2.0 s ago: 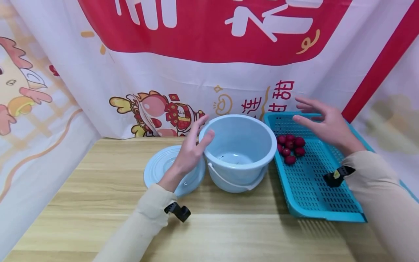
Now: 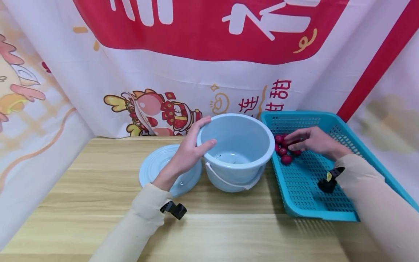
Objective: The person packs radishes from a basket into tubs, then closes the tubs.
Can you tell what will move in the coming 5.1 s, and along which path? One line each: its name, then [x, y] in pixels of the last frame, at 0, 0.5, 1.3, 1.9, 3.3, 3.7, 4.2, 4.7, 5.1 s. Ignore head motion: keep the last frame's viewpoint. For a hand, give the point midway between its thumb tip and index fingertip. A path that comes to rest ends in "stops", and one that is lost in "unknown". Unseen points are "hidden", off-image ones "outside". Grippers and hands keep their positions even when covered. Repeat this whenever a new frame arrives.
small red radish: [283, 151] [283, 151] [283, 150] [284, 139] [286, 116] [274, 113] [247, 119] [242, 124] [242, 126]
right hand: [282, 143] [279, 147] [277, 147] [279, 138] [282, 114] [271, 112] [244, 119] [240, 124] [239, 126]

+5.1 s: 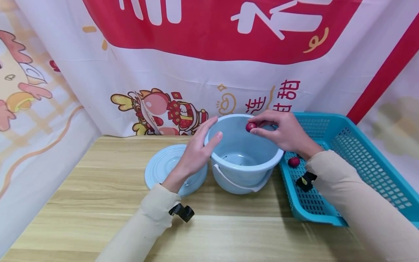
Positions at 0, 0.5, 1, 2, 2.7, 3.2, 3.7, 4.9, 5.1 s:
small red radish: [251, 127] [250, 128] [250, 129] [255, 163] stops
right hand: [247, 127] [245, 128] [246, 128] [257, 120] [286, 104] [303, 111] [308, 120] [300, 142] [299, 144]

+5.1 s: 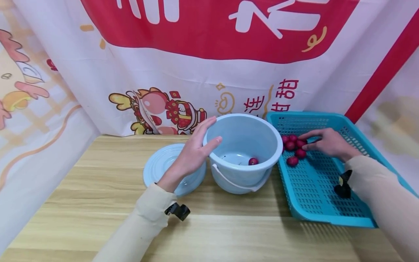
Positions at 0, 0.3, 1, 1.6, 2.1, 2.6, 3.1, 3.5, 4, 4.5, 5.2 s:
small red radish: [301, 144] [299, 144] [301, 136] [303, 126] [306, 121] [308, 118] [302, 114] [281, 111] [251, 119] [244, 125] [246, 128]
right hand: [298, 143] [296, 144] [297, 134] [298, 125] [302, 120] [303, 116] [299, 113] [278, 111] [247, 119] [240, 126] [242, 130]

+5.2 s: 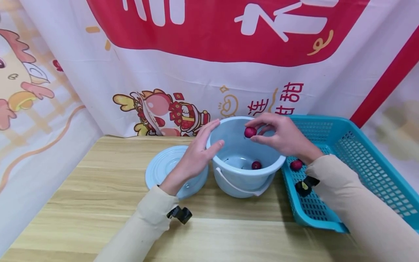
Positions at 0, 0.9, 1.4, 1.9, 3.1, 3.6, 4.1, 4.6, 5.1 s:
right hand: [246, 133] [245, 135] [246, 135] [245, 135] [249, 130] [288, 116] [315, 123] [308, 135] [306, 148]

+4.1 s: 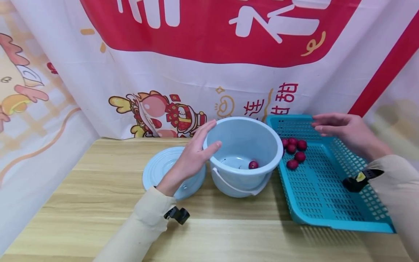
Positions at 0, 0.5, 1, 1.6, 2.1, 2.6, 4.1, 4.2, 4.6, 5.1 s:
small red radish: [300, 156] [300, 156] [300, 156] [300, 156] [300, 155] [302, 148] [302, 129] [303, 128] [301, 126] [296, 116]
right hand: [310, 123] [303, 134] [301, 148] [297, 155] [296, 154] [297, 147] [299, 127] [300, 127] [299, 125] [295, 115]

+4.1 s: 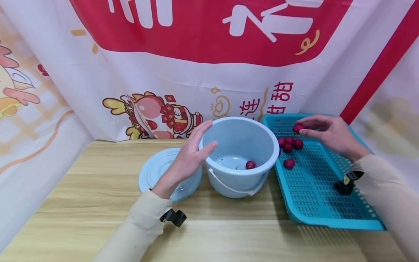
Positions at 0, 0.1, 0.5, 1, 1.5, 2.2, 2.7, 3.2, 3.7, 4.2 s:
small red radish: [298, 128] [298, 127] [297, 125] [292, 115] [266, 113] [243, 128] [243, 131] [242, 135] stops
right hand: [295, 126] [295, 126] [295, 124] [290, 114] [264, 111] [239, 128] [240, 131] [240, 135] stops

